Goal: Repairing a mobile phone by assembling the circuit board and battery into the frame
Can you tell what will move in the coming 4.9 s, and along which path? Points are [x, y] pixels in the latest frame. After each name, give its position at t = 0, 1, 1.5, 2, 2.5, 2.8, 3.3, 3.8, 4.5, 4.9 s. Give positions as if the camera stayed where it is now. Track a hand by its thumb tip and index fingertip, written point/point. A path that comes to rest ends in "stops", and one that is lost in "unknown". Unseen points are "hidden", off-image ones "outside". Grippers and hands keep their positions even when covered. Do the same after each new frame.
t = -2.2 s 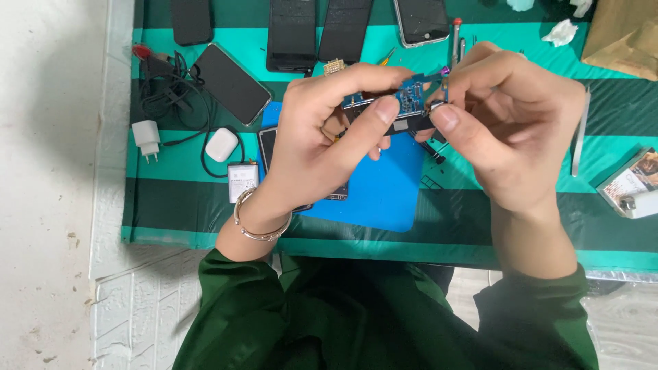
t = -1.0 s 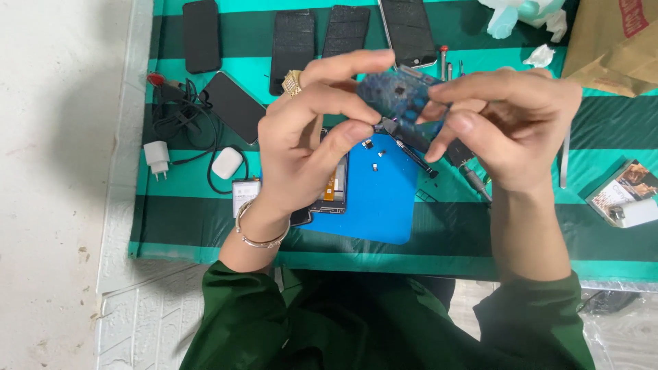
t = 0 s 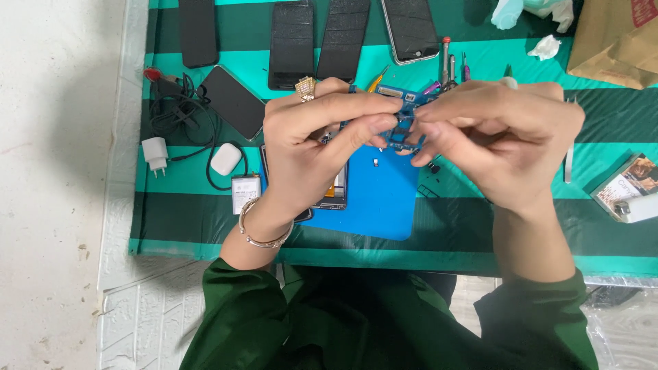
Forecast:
blue phone circuit board: [401, 111] [407, 110] [396, 104] [388, 109] [374, 102] [380, 118] [379, 137] [378, 141] [374, 139] [374, 145]
small silver-backed camera module: [406, 124] [426, 116] [470, 100] [468, 103] [445, 117] [438, 121] [420, 132] [419, 132] [421, 134] [415, 137]
left hand: [389, 124]/[395, 105] [402, 129]/[384, 76] [380, 113]/[377, 69] [378, 138]/[384, 82] [381, 115]/[381, 102] [389, 130]/[390, 89] [394, 138]/[401, 111] [392, 142]/[403, 114] [391, 140]/[405, 114] [405, 148]/[402, 123]
right hand: [423, 120]/[425, 114] [435, 116]/[440, 106] [483, 100]/[476, 88] [482, 106]/[480, 93] [439, 120]/[454, 111] [429, 120]/[451, 116] [418, 139]/[431, 122] [419, 139]/[427, 124] [418, 138]/[432, 121] [414, 148]/[420, 132]

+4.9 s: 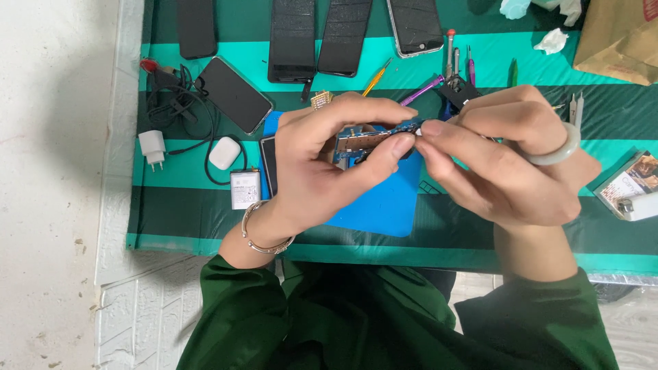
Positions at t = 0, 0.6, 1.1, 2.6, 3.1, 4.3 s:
blue phone circuit board: [376, 139] [377, 137] [384, 144] [320, 96] [329, 94] [359, 84]
small silver-backed camera module: [418, 132] [416, 130] hidden [357, 81] hidden [392, 64]
larger square camera module: hidden hidden hidden [362, 134] hidden [446, 97]
left hand: [408, 142]/[406, 117] [401, 139]/[397, 113] [413, 150]/[411, 127] [345, 98]/[331, 80] [351, 101]/[344, 84] [365, 108]/[358, 57]
right hand: [417, 143]/[424, 126] [416, 136]/[429, 126] [424, 138]/[439, 134] [400, 130]/[397, 111] [366, 139]/[382, 126] [463, 104]/[447, 83]

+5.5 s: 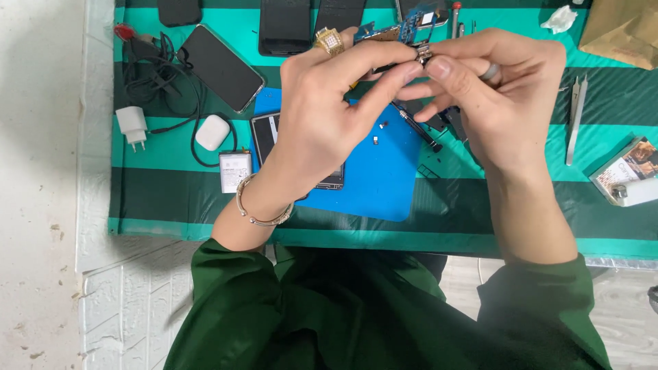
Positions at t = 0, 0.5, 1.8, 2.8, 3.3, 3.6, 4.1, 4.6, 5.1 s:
larger square camera module: [423, 53] [420, 50] [387, 106] [382, 109] [383, 112] [384, 111] [382, 111] [387, 108] hidden
left hand: [412, 69]/[414, 53] [415, 59]/[412, 51] [376, 108]/[375, 107] [374, 112]/[371, 110] [380, 111]/[383, 104] [381, 113]/[376, 113] unknown
right hand: [431, 63]/[431, 52] [427, 54]/[427, 52] [394, 107]/[390, 105] [392, 111]/[388, 103] [393, 110]/[388, 106] [391, 116]/[387, 108] [393, 114]/[389, 106] [400, 107]/[396, 101] [394, 106]/[393, 104]

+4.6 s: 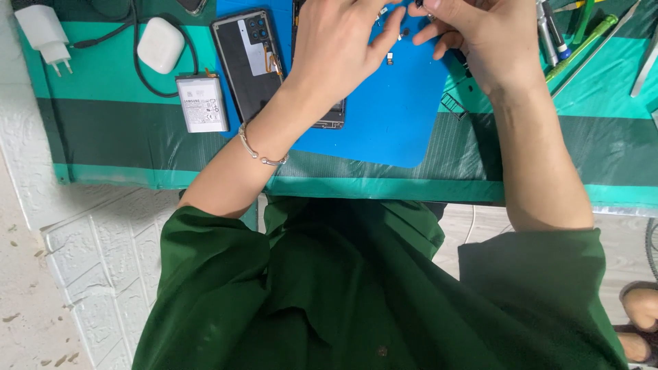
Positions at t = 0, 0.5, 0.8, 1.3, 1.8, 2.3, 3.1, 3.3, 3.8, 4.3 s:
blue phone circuit board: hidden hidden hidden hidden outside [396, 5] [396, 15] [398, 24] stops
larger square camera module: [419, 4] hidden hidden hidden outside [419, 14] [430, 6] [435, 18] [438, 22] [434, 12]
left hand: [400, 6]/outside [413, 8]/outside [413, 2]/[404, 0] [388, 5]/outside [406, 13]/outside [400, 14]/outside [417, 21]/outside [421, 31]/[427, 8] [418, 37]/outside [420, 29]/[422, 20]
right hand: [433, 3]/outside [426, 2]/outside outside/[424, 2] outside outside [430, 23]/[431, 5] [425, 29]/[452, 0] [430, 36]/[442, 16] [433, 39]/[443, 30] [428, 39]/[434, 28]

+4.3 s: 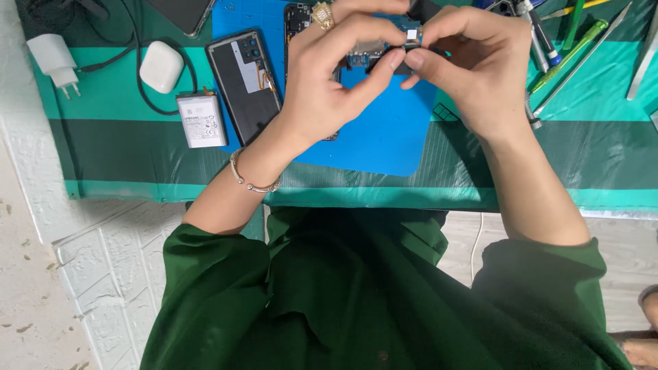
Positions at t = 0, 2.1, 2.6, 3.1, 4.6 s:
blue phone circuit board: [382, 46] hidden hidden [417, 16] [388, 55]
larger square camera module: [412, 35] hidden hidden [420, 21] [421, 47]

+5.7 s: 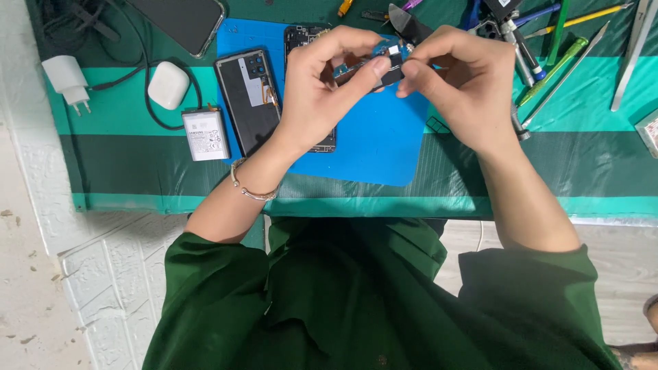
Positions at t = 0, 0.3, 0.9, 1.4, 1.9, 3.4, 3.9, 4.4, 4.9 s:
blue phone circuit board: [370, 66] [362, 69] [366, 73] [368, 70] [306, 17] [374, 46] [380, 54] [372, 54] [372, 54]
larger square camera module: [394, 50] [386, 55] [386, 73] [387, 87] hidden hidden hidden hidden hidden
tiny camera module with flex connector: [384, 67] [384, 67] [384, 67] [384, 67] [384, 67] [388, 62] [390, 62] [397, 58] hidden
left hand: [383, 64]/[386, 51] [377, 62]/[373, 66] [385, 83]/[385, 66] [362, 59]/[385, 22] [300, 4]/outside [379, 65]/[380, 25] [382, 67]/[389, 43] [381, 67]/[385, 54] [381, 67]/[386, 55]
right hand: [407, 66]/[406, 70] [397, 72]/[399, 77] [399, 83]/[402, 77] [403, 82]/[405, 73] [397, 59]/[396, 46] [392, 69]/[397, 53] [394, 68]/[399, 52] [399, 66]/[409, 51] [398, 72]/[402, 55]

